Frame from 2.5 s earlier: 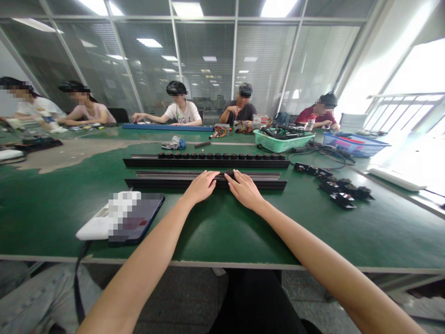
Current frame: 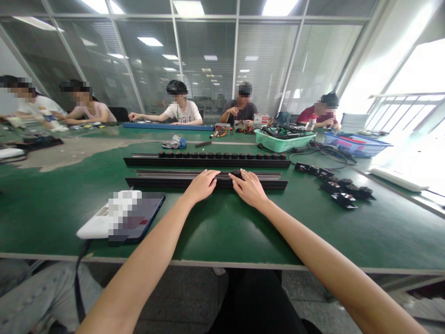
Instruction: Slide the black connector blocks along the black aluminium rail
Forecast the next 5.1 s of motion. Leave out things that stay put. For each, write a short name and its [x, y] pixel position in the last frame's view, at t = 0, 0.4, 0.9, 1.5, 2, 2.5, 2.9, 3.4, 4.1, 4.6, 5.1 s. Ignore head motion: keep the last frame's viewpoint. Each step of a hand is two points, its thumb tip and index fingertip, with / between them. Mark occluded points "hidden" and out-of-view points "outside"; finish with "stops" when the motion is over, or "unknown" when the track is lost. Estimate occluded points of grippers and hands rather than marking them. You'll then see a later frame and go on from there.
black connector block: [237, 173] [239, 173] [240, 173] [241, 173] [242, 173] [244, 173] [244, 173] [246, 173] stops
right hand: [235, 181]/[230, 174] [238, 181]/[233, 174] [239, 181]/[234, 174] [240, 180]/[235, 174] [241, 180]/[237, 174] [241, 179]/[238, 174] [242, 179]/[238, 174] [243, 179]/[240, 174] [244, 179]/[241, 174] stops

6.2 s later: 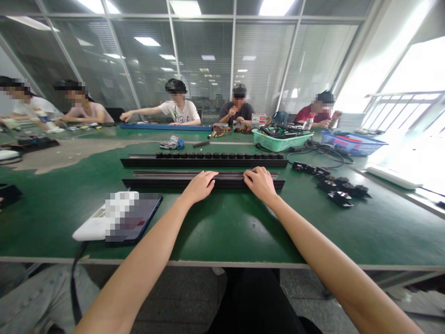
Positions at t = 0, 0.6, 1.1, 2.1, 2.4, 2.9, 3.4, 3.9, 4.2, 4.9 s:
black connector block: [248, 172] [248, 173] [251, 173] [253, 173] [254, 173] [255, 173] [256, 174] stops
right hand: [245, 176]/[244, 177] [249, 174]/[248, 166] [248, 174]/[250, 172] [251, 175]/[255, 175] [252, 175]/[256, 175] [252, 175]/[257, 171] [254, 175]/[250, 172] [257, 173]/[254, 171] stops

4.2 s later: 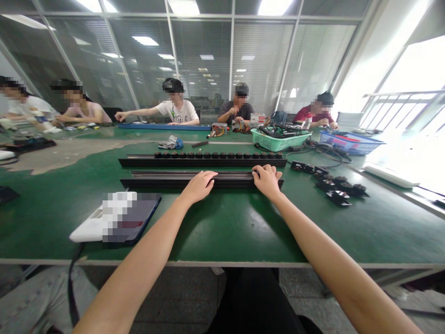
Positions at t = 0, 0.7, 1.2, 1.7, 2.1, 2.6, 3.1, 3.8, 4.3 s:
black connector block: [257, 173] [258, 173] [259, 173] [260, 172] [261, 172] [263, 172] [264, 172] [265, 172] [268, 172]
right hand: [255, 173]/[253, 171] [257, 173]/[255, 171] [257, 173]/[255, 172] [258, 173]/[260, 170] [258, 173]/[260, 171] [260, 173]/[261, 171] [262, 173]/[263, 171] stops

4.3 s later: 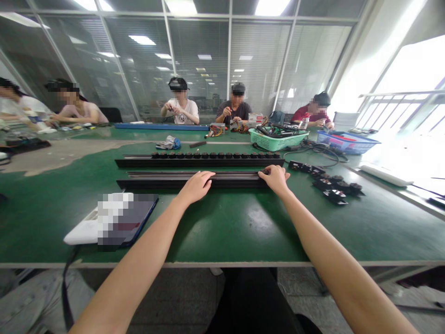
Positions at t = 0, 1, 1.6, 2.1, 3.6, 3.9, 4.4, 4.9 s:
right hand: [260, 172]/[265, 172] [260, 172]/[266, 177] [262, 172]/[268, 177] [262, 173]/[269, 175] [266, 173]/[273, 175] stops

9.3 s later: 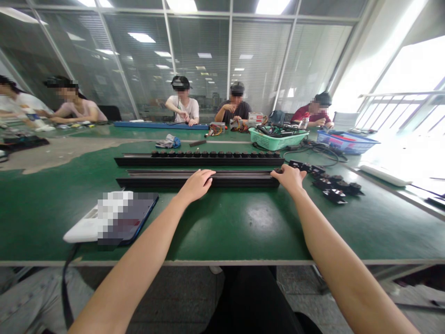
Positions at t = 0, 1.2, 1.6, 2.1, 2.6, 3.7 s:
black connector block: [280, 171] [282, 171] [283, 171] [300, 169] [291, 164] hidden
right hand: [272, 172]/[279, 175] [274, 172]/[280, 176] [275, 172]/[281, 175] [293, 170]/[301, 175] [286, 165]/[294, 168] [305, 157]/[314, 157]

